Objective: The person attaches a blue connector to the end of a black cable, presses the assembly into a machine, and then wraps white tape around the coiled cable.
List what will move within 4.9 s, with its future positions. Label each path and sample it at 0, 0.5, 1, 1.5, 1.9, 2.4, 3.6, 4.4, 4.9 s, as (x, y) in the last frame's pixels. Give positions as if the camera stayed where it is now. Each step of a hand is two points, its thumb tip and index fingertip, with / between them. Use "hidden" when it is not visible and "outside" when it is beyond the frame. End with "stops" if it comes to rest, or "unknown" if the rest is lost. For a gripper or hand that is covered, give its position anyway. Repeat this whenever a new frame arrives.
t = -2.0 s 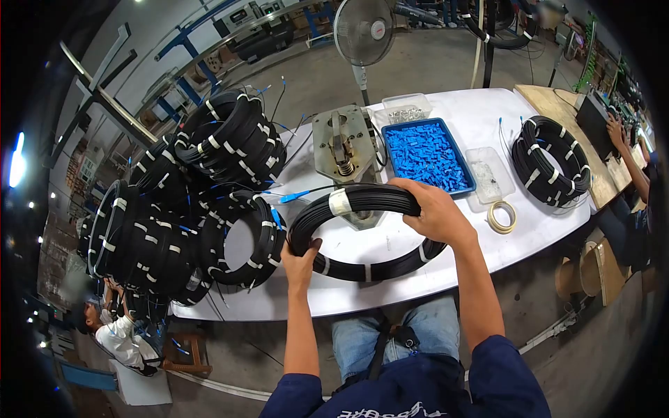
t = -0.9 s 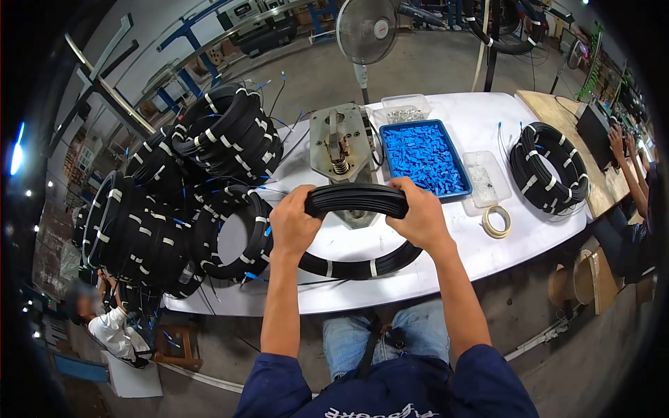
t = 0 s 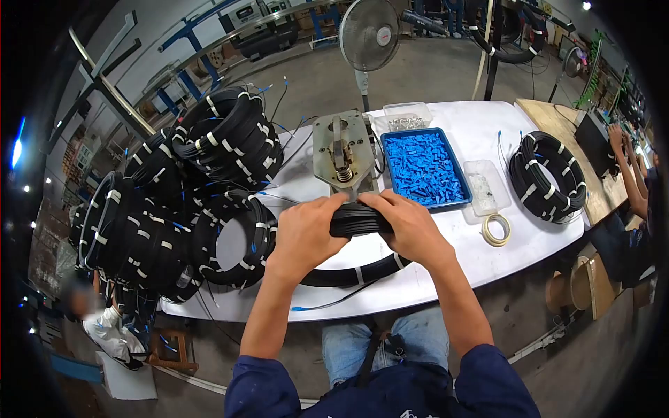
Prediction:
black cable coil with white tape bands: (350, 243) (360, 235) (361, 238) (362, 288) stops
roll of white tape: (497, 229) (497, 229) (497, 229) (497, 229) (497, 229) (497, 229) (506, 222) (502, 215) (398, 228)
left hand: (348, 235)/(342, 194) (360, 221)/(355, 185) (335, 232)/(335, 206) (335, 257)/(334, 239) (346, 261)/(340, 248) (346, 251)/(337, 235) (449, 242)/(449, 229) (467, 231)/(465, 229) (373, 248)/(371, 244)
right hand: (384, 225)/(368, 196) (390, 216)/(385, 194) (399, 224)/(395, 193) (387, 253)/(377, 221) (382, 257)/(373, 231) (380, 251)/(377, 232) (488, 242)/(493, 233) (484, 241)/(488, 239) (396, 258)/(402, 258)

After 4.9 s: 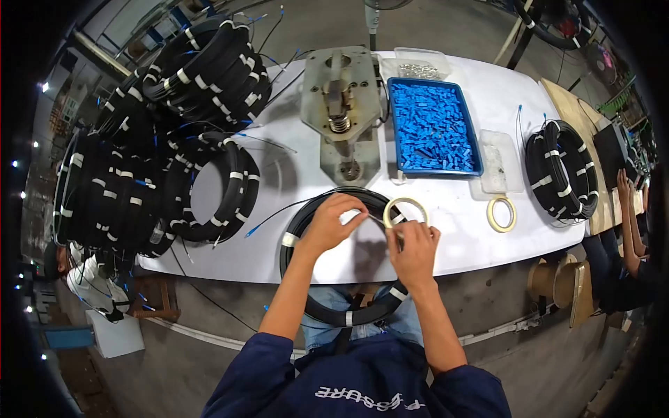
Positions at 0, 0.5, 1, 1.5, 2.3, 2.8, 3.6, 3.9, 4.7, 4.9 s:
black cable coil with white tape bands: (347, 257) (347, 257) (352, 256) (340, 241) (347, 216) (334, 215) (323, 210) (326, 210) (337, 212) (339, 212)
roll of white tape: (406, 215) (356, 238) (354, 257) (354, 257) (354, 257) (354, 257) (354, 257) (354, 257) (354, 257) (364, 220)
left hand: (366, 215)/(363, 210) (333, 244)/(330, 239) (324, 213)/(325, 188) (288, 220)/(283, 192) (291, 218)/(286, 182) (334, 218)/(327, 145) (312, 193)/(293, 155) (325, 185)/(321, 162) (326, 193)/(319, 166) (339, 192)/(328, 168)
right hand: (391, 232)/(399, 233) (356, 250)/(363, 246) (394, 233)/(405, 212) (391, 226)/(399, 190) (408, 211)/(421, 171) (388, 204)/(390, 166) (368, 193)/(352, 148) (366, 194)/(355, 143) (382, 236)/(398, 219) (345, 226)/(347, 214)

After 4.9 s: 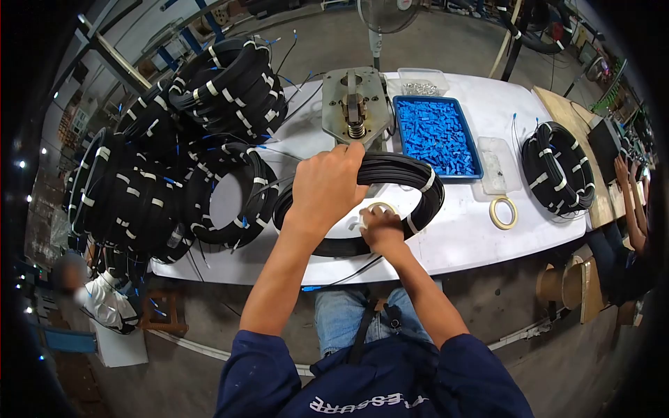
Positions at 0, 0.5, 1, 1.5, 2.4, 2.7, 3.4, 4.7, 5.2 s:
black cable coil with white tape bands: (359, 204) (357, 202) (364, 203) (365, 208) (352, 218) (354, 221) (355, 218) (351, 204) (349, 202)
roll of white tape: (378, 217) (367, 213) (380, 222) (371, 226) (346, 170) (353, 156) (352, 157) (383, 145) (380, 167)
left hand: (360, 183)/(351, 161) (352, 175)/(343, 156) (363, 176)/(354, 158) (370, 169)/(354, 161) (352, 172)/(343, 142) (364, 179)/(364, 162) (366, 188)/(359, 174) (369, 158)/(343, 148) (359, 155)/(349, 143)
right hand: (361, 228)/(362, 216) (358, 208)/(357, 202) (378, 185)/(371, 191) (366, 195)/(364, 195) (350, 198)/(363, 172) (357, 191)/(361, 174) (366, 150)/(373, 157) (414, 131)/(373, 144) (411, 166)/(377, 172)

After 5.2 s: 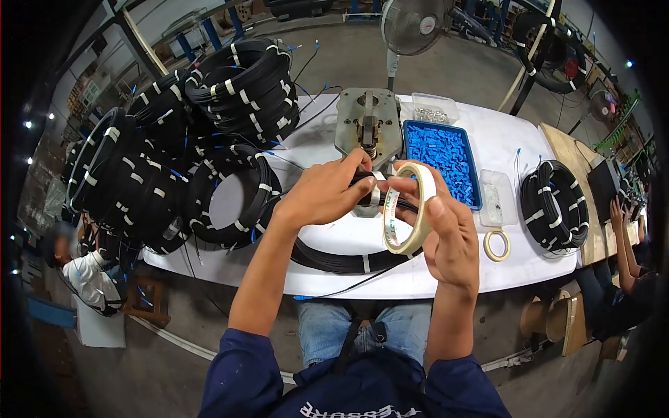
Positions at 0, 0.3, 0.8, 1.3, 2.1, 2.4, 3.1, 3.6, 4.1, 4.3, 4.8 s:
roll of white tape: (409, 208) (384, 234) (384, 242) (377, 238) (353, 214) (357, 222) (350, 233) (350, 238) (368, 233) (373, 238) (372, 243)
left hand: (371, 179)/(362, 165) (363, 178)/(367, 169) (365, 174)/(363, 172) (379, 195)/(362, 173) (366, 196)/(346, 172) (360, 198)/(340, 173) (362, 209)/(345, 176) (374, 213)/(356, 177) (358, 205)/(356, 176) (362, 208)/(362, 177) (361, 201)/(359, 177)
right hand: (424, 200)/(391, 201) (382, 249)/(366, 227) (384, 252)/(368, 237) (369, 259)/(371, 233) (366, 225)/(378, 219) (356, 207)/(353, 202) (364, 206)/(350, 208) (351, 213)/(344, 208) (347, 236)/(350, 222) (347, 238)/(351, 221) (385, 218)/(382, 191)

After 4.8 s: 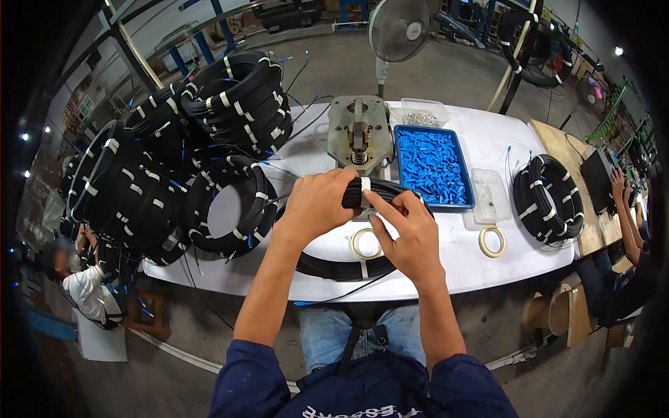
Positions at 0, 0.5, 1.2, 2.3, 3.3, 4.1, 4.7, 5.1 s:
black cable coil with white tape bands: (358, 228) (356, 226) (345, 228) (331, 235) (339, 238) (360, 234) (337, 250) (324, 248)
left hand: (354, 203)/(351, 180) (350, 202)/(345, 178) (341, 206)/(341, 174) (280, 227)/(273, 209) (284, 242)/(278, 224) (311, 233)/(303, 225) (301, 244)/(287, 217) (271, 239)/(268, 228)
right hand: (377, 217)/(372, 191) (382, 214)/(378, 184) (386, 210)/(394, 171) (377, 241)/(382, 234) (393, 237)/(397, 216) (415, 229)/(419, 209) (387, 234)/(385, 207) (375, 243)/(381, 222)

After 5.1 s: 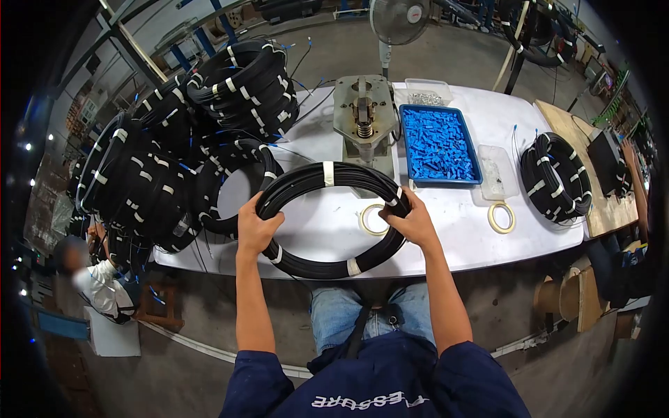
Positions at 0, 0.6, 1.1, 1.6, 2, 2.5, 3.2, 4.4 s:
black cable coil with white tape bands: (332, 220) (341, 221) (345, 183) (370, 210) (358, 209) (355, 208) (360, 197) (340, 206)
left hand: (280, 213)/(277, 203) (285, 227)/(279, 220) (273, 203)/(270, 190) (328, 210)/(319, 182) (311, 207)/(303, 193) (275, 171)/(258, 170) (296, 174)/(289, 159) (313, 205)/(306, 178)
right hand: (383, 215)/(389, 195) (394, 217)/(399, 195) (409, 171)/(411, 136) (372, 203)/(360, 170) (388, 207)/(428, 147) (397, 205)/(397, 183) (399, 192)/(402, 173) (377, 200)/(372, 168)

